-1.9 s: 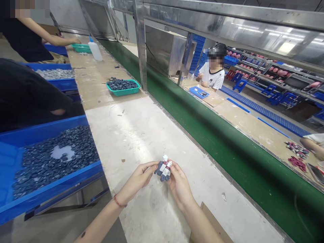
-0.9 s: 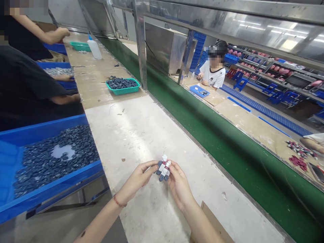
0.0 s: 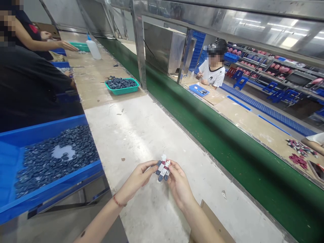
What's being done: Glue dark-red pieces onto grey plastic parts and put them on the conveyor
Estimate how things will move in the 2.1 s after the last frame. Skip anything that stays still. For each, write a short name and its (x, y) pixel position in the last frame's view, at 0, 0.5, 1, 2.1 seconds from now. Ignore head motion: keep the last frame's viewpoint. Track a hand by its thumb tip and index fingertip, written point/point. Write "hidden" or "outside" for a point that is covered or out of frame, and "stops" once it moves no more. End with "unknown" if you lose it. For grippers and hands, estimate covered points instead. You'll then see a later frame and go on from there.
bunch of assembled grey and red parts: (164, 171) (177, 181) (195, 200) (141, 131)
grey and blue plastic part: hidden (168, 170) (186, 190) (113, 188)
left hand: (161, 165)/(162, 164) (170, 173)/(169, 171) (190, 194)/(186, 188) (112, 190)/(118, 183)
right hand: (169, 164)/(167, 161) (180, 174)/(179, 170) (201, 197)/(197, 186) (146, 122)/(144, 123)

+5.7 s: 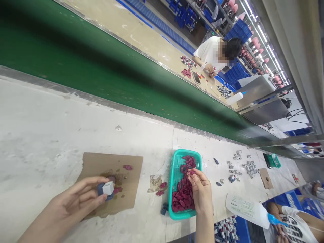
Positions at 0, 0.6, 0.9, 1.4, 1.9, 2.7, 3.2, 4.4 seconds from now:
grey and blue plastic part: hidden (75, 187) (72, 188) (73, 187) (82, 190) (80, 207) (95, 208) (142, 86)
small dark-red piece: (190, 173) (113, 185) (109, 181) (119, 174) (120, 179) (92, 200) (110, 202) hidden
right hand: (193, 173)/(192, 169) (127, 186)/(118, 186) (115, 183)/(101, 180) (125, 177)/(118, 177) (124, 180)/(121, 180) (104, 203)/(88, 201) (112, 202)/(105, 206) unknown

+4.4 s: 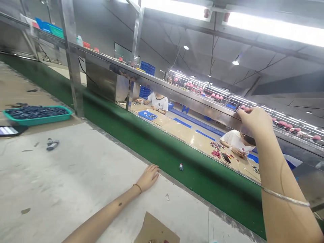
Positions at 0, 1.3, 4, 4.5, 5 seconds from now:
left hand: (156, 175)/(160, 172) (153, 178)/(154, 177) unknown

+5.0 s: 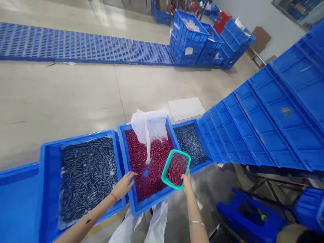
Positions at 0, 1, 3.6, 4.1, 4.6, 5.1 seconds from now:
teal plastic basket of dark-red pieces: (176, 169) (158, 175) (153, 174) (144, 175) (152, 170) (160, 159)
white plastic liner sheet: (149, 126) (160, 125) (151, 127) stops
left hand: (133, 178)/(139, 176) (154, 137)/(154, 132) (134, 187)/(133, 186) (134, 189)/(131, 186) (130, 187)/(127, 183) (134, 171)/(136, 162)
right hand: (179, 161)/(182, 159) (163, 187)/(158, 175) (151, 188)/(157, 176) (147, 174)/(148, 171) (155, 170)/(154, 169) (165, 161)/(166, 157)

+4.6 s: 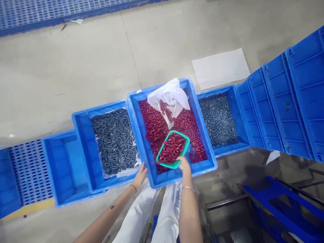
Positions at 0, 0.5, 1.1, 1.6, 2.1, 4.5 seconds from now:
teal plastic basket of dark-red pieces: (173, 149) (181, 139) (182, 138) (182, 138) (182, 138) hidden
handful of dark-red pieces: hidden hidden (166, 159) (162, 157) (182, 138) hidden
left hand: (150, 164)/(148, 158) (152, 149)/(154, 140) (163, 146)/(161, 140) (162, 152)/(160, 150) (181, 134)/(180, 130) unknown
right hand: (175, 150)/(175, 148) (187, 141)/(189, 137) (179, 158)/(183, 153) (164, 155)/(163, 151) (185, 137)/(185, 131) unknown

